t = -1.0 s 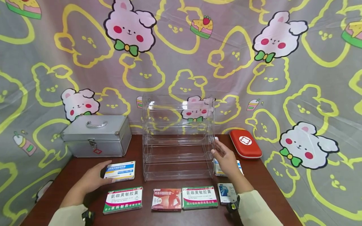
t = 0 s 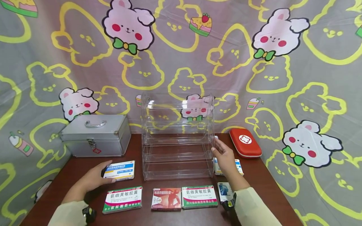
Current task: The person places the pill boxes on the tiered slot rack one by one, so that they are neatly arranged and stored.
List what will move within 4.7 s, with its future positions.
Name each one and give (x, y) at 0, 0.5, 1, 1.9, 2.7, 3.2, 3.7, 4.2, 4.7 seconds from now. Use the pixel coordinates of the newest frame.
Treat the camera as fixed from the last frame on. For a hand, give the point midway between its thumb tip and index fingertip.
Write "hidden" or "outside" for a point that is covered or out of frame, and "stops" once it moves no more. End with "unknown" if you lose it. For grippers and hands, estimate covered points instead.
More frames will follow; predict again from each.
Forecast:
white, blue and yellow pill box: (119, 171) (118, 171) (119, 171) (120, 154) (152, 111) (169, 96) (168, 90) (162, 93) (160, 97)
left hand: (113, 170) (113, 173) (111, 170) (105, 150) (135, 107) (153, 92) (154, 84) (149, 86) (148, 88)

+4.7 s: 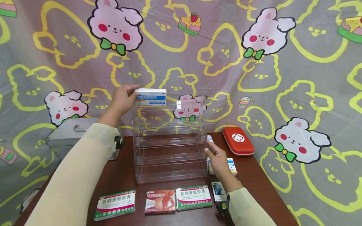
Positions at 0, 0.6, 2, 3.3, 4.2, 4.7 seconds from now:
green, white and magenta pill box: (115, 205) (115, 205) (115, 205) (114, 202) (117, 175) (162, 118)
left hand: (138, 88) (138, 90) (111, 183) (105, 206) (104, 171) (146, 122)

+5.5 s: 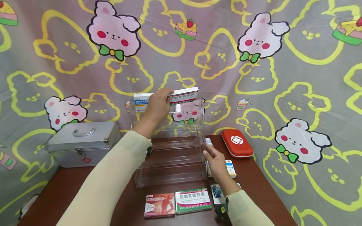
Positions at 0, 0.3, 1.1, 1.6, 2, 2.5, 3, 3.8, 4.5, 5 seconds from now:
green, white and magenta pill box: (183, 96) (185, 98) (187, 103) stops
red pill box: (159, 205) (159, 205) (159, 205) (159, 205) (159, 205) (159, 205) (158, 205) (155, 205) (151, 200) (154, 188)
left hand: (172, 93) (175, 93) (176, 96) (174, 99) (160, 154) (152, 193) (151, 204) (148, 202) (144, 192) (145, 180)

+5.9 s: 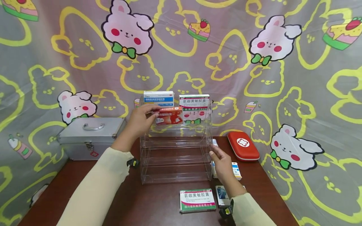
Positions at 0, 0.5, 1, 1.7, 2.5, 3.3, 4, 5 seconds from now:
red pill box: (169, 116) (162, 115) (162, 118) stops
white, blue and yellow pill box: (234, 171) (234, 171) (234, 171) (234, 171) (234, 171) (234, 171) (226, 169) (229, 169)
left hand: (159, 111) (156, 110) (155, 112) (154, 113) (142, 145) (142, 149) stops
right hand: (210, 149) (210, 148) (211, 149) (210, 149) (210, 148) (213, 148) (235, 165) (240, 167)

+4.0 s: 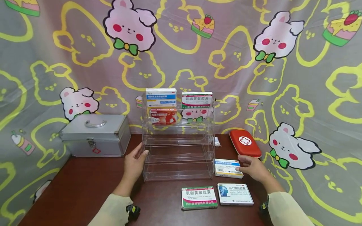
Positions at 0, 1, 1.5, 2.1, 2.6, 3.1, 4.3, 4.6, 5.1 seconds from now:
white, blue and yellow pill box: (228, 168) (232, 168) (240, 159) (219, 121) (200, 102) (197, 110) (193, 116) stops
right hand: (237, 163) (242, 166) (253, 156) (234, 120) (215, 102) (209, 105) (204, 110) (204, 111) (210, 116)

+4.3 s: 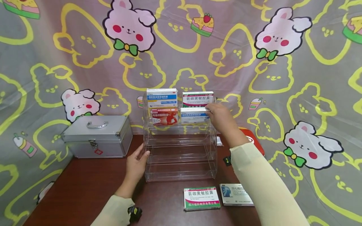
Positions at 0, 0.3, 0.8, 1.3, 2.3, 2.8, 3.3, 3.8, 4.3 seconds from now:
white pill box with blue head picture: (235, 195) (235, 195) (235, 195) (235, 195) (238, 189) (238, 177) (239, 173) (236, 143) (196, 132)
right hand: (206, 110) (205, 111) (212, 116) (234, 165) (244, 189) (248, 176) (251, 171) (251, 140) (210, 130)

